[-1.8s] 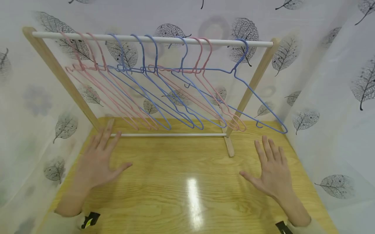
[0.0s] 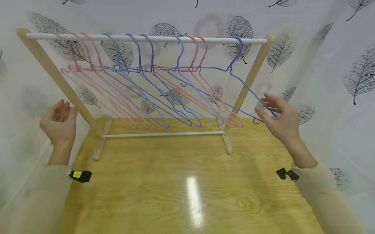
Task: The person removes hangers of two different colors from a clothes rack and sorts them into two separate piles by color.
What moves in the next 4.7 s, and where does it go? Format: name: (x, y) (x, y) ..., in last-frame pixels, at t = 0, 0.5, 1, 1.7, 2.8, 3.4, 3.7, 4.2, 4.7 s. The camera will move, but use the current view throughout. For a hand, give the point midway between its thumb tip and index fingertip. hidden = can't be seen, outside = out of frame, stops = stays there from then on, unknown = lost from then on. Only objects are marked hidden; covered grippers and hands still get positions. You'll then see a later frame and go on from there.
blue wire hanger: (231, 88) (230, 88) (230, 88) (234, 88) (249, 96) (242, 117) (232, 129) (222, 144) (220, 149)
left hand: (69, 102) (69, 100) (70, 95) (70, 93) stops
right hand: (261, 101) (259, 107) (261, 104) (268, 103) (288, 118) (280, 139) (269, 146) (259, 156) (254, 159)

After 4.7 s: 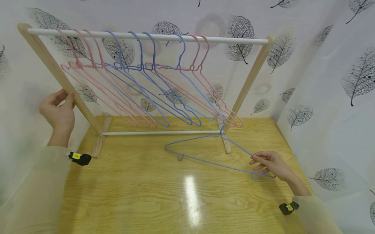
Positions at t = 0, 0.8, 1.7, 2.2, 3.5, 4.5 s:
blue wire hanger: (219, 148) (217, 154) stops
right hand: (253, 158) (250, 156) (250, 122) (242, 98) (207, 70) (203, 65)

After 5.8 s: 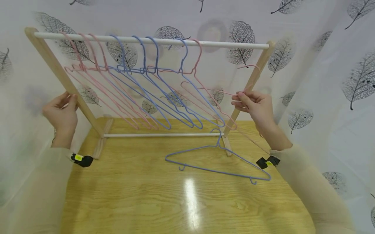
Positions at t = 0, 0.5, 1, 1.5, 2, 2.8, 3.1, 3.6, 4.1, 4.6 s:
pink wire hanger: (235, 107) (226, 124) (212, 141) (191, 153) (167, 166) (141, 179) (140, 183) stops
right hand: (237, 93) (230, 115) (213, 131) (192, 141) (167, 150) (140, 167) (140, 168) (144, 165) (159, 157) (186, 147)

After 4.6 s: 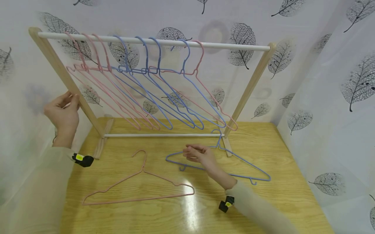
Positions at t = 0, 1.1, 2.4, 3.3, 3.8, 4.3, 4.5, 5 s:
pink wire hanger: (196, 88) (196, 88) (196, 88) (196, 88) (196, 88) (195, 86) (197, 85) (208, 85)
right hand: (186, 147) (230, 137) (222, 94) (202, 75) (195, 72) (193, 72) (195, 70) (208, 69)

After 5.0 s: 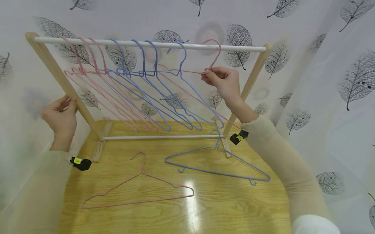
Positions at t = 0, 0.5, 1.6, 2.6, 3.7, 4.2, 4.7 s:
pink wire hanger: (206, 86) (221, 85) (228, 116) (219, 141) (188, 167) (169, 170) (148, 177)
right hand: (205, 70) (220, 69) (228, 102) (220, 131) (187, 155) (169, 155) (150, 161)

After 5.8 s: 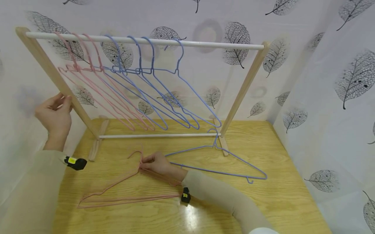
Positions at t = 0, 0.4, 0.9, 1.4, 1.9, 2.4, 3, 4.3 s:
right hand: (139, 166) (144, 161) (159, 156) (173, 153) (187, 146) (192, 120) (191, 80) (174, 71)

